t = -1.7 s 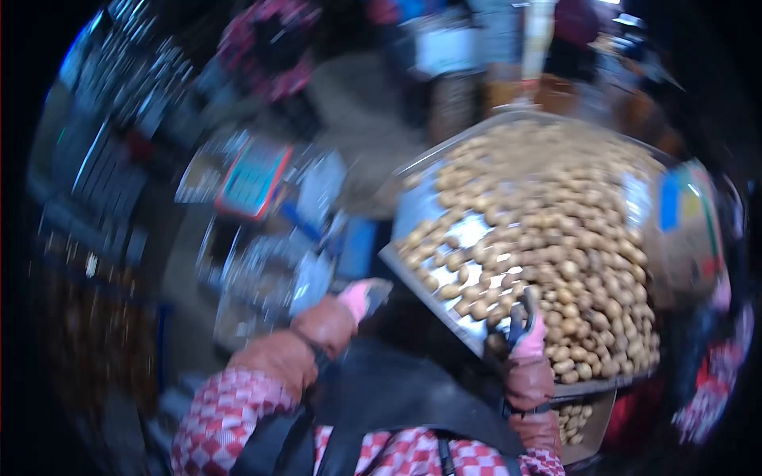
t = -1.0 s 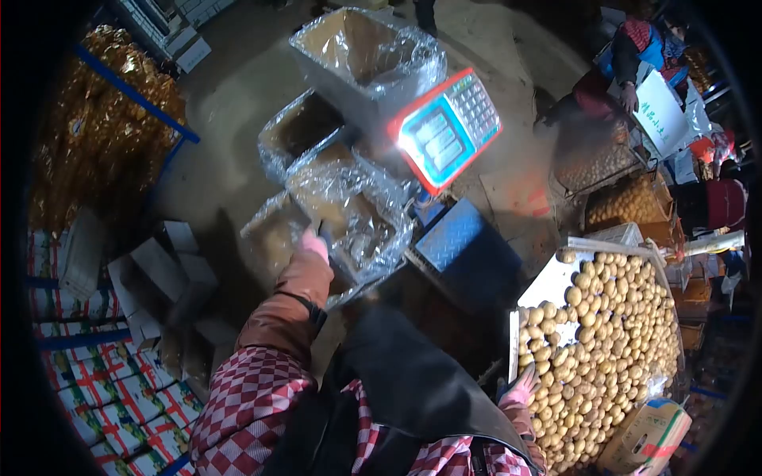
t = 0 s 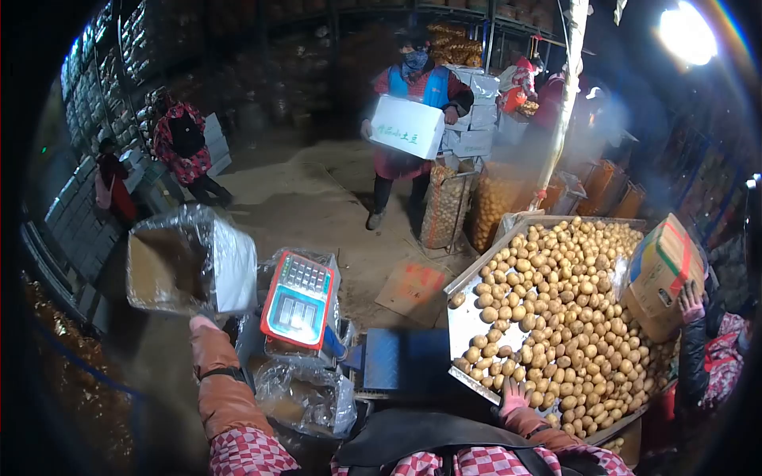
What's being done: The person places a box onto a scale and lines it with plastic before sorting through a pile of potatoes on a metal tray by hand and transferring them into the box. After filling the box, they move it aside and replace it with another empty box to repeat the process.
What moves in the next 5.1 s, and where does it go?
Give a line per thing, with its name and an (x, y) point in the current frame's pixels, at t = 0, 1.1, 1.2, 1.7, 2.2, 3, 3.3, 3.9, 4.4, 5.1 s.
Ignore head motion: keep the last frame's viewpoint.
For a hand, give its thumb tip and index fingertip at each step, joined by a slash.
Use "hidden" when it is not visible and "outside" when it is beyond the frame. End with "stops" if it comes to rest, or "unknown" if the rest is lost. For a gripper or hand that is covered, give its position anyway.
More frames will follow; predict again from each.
plastic-lined white cardboard box: (190, 262) (588, 380) (579, 375) (548, 354) (441, 377) (420, 336) (418, 337) (441, 311) stops
left hand: (218, 335)/(209, 334) (491, 375)/(485, 362) (495, 373)/(487, 358) (498, 341)/(484, 330) (344, 393)/(334, 386) (387, 357)/(386, 352) (396, 358)/(391, 355) (467, 362)/(463, 351) (543, 352)/(535, 368) (539, 335)/(535, 335)
right hand: (493, 411)/(512, 378) (574, 393)/(573, 380) (566, 400)/(561, 392) (548, 401)/(546, 394) (557, 404)/(557, 396) (559, 405)/(560, 398) (565, 398)/(568, 391) (550, 382)/(550, 374) (542, 369)/(546, 352) (550, 361)/(552, 349)

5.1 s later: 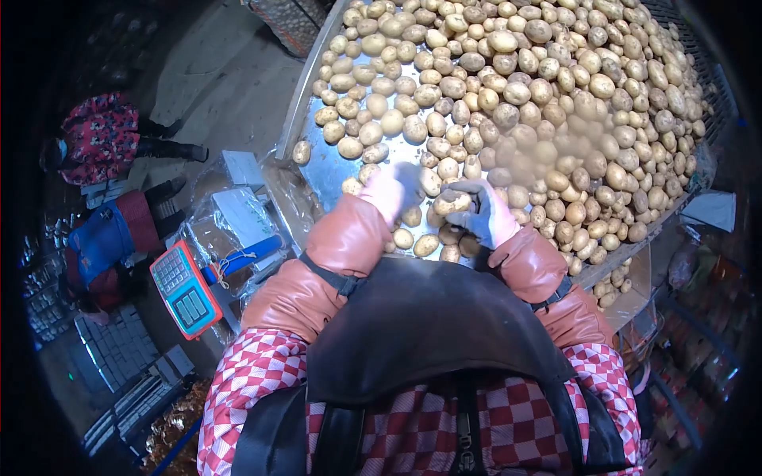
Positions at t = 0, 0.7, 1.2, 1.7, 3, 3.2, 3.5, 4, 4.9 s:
handful of large potatoes: hidden hidden hidden hidden (511, 277) (476, 281) (515, 288) (503, 255) (502, 219)
brownish potato: (451, 203) (487, 191) (470, 208) hidden hidden hidden hidden hidden hidden
left hand: (420, 173)/(422, 166) (412, 171)/(407, 147) (473, 217)/(477, 190) (439, 165)/(446, 145) (430, 180)/(416, 160) (466, 232)/(474, 205) (401, 200)/(400, 172) (398, 188)/(398, 167) (417, 211)/(433, 190)
right hand: (451, 219)/(454, 189) (486, 194)/(483, 175) (469, 213)/(468, 191) (631, 192)/(609, 164) (512, 259)/(511, 234) (477, 265)/(482, 231) (512, 263)/(518, 246) (510, 220)/(514, 219) (501, 209)/(496, 195)

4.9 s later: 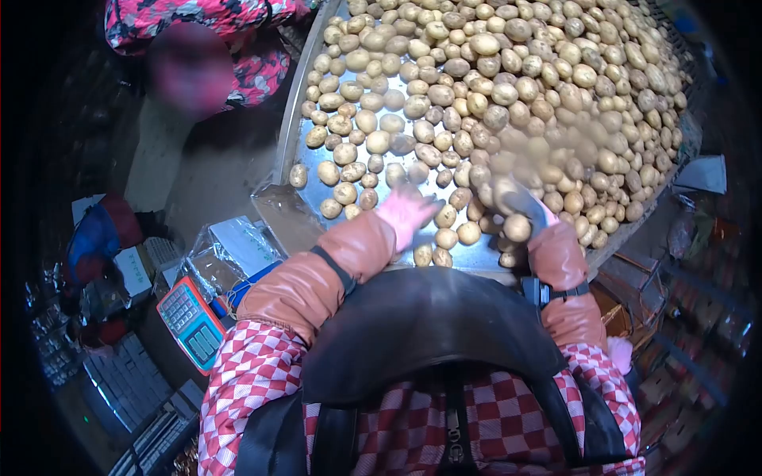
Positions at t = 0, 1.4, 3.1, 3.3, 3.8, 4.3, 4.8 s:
handful of large potatoes: (510, 219) (517, 207) (575, 287) (570, 276) (528, 255) (415, 290) (405, 347)
left hand: (424, 220)/(437, 198) (452, 189)/(463, 161) (468, 188)/(460, 180) (451, 179)/(452, 166) (396, 261)/(398, 247) (418, 379)/(413, 379) (376, 381)/(377, 386)
right hand: (508, 210)/(501, 196) (492, 213)/(505, 179) (588, 284)/(583, 271) (586, 270)/(578, 256) (540, 239)/(520, 233) (400, 284)/(388, 279) (385, 346)/(388, 335)

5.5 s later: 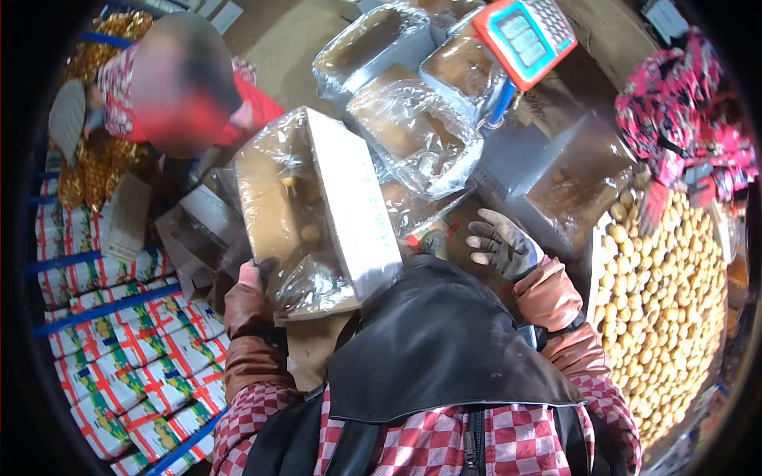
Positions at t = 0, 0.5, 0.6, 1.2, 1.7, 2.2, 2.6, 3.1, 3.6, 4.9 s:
plastic-lined white cardboard box: (316, 214) (411, 246) (541, 337) (670, 331) (633, 422) (563, 457) (536, 447) (524, 413) (585, 434) (585, 434)
handful of large potatoes: (310, 232) (433, 262) (469, 270) (664, 309) (626, 381) (572, 395) (541, 400) (518, 402) hidden hidden
left hand: (276, 262)/(273, 259) (260, 264)/(265, 243) (279, 257)/(283, 227) (692, 264)/(688, 256) (646, 374)/(649, 353) (573, 408)/(576, 402) (577, 362)/(577, 355) (582, 309)/(583, 303) (610, 302)/(621, 297) (621, 277)/(633, 276)
right hand: (501, 224)/(484, 212) (608, 191)/(595, 161) (668, 199)/(648, 172) (658, 383)/(660, 382) (604, 435)/(611, 438) outside (486, 471)/(491, 473) (489, 427)/(493, 430) (588, 399)/(595, 402) (634, 350)/(636, 339)

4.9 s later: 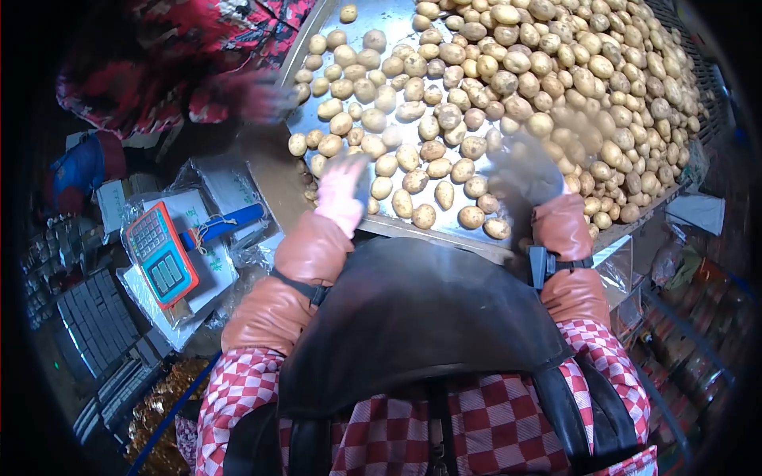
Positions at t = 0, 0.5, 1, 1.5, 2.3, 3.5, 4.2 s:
handful of small potatoes: hidden hidden hidden hidden hidden (486, 205) (454, 187)
left hand: (366, 184)/(374, 157) (441, 170)/(443, 142) (399, 190)/(401, 160) (382, 159)/(372, 128) (427, 177)/(426, 150) (461, 165)/(474, 142) (416, 67)/(402, 42)
right hand: (517, 156)/(509, 137) (502, 218)/(508, 202) (470, 146)/(465, 128) (487, 175)/(482, 175) (513, 239)/(514, 214) (492, 177)/(475, 171) (450, 190)/(448, 180)

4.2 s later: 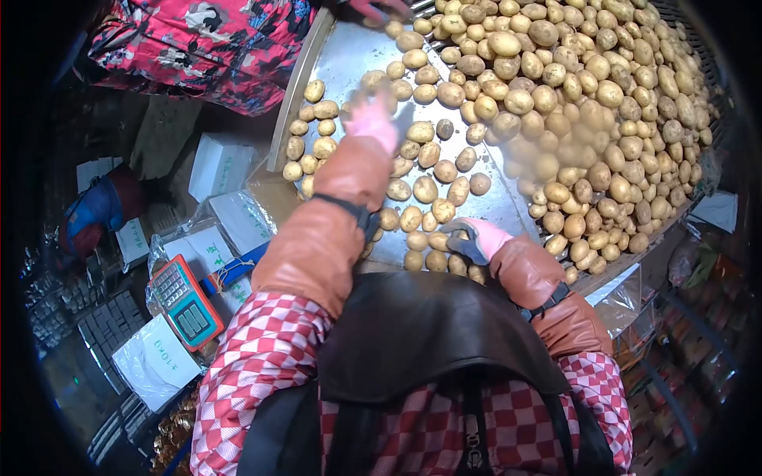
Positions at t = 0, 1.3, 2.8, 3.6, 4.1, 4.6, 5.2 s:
handful of small potatoes: (460, 237) (500, 245) (490, 314) (523, 402) hidden hidden hidden
left hand: (415, 118)/(398, 90) (441, 220)/(449, 190) (429, 229)/(429, 208) (431, 208)/(439, 186) (369, 226)/(374, 210) (387, 267)/(398, 248) (433, 227)/(451, 208)
right hand: (456, 242)/(454, 229) (515, 225)/(499, 202) (498, 297)/(489, 267) (520, 398)/(529, 391) (534, 312)/(539, 290) (420, 244)/(422, 204) (460, 243)/(456, 212)

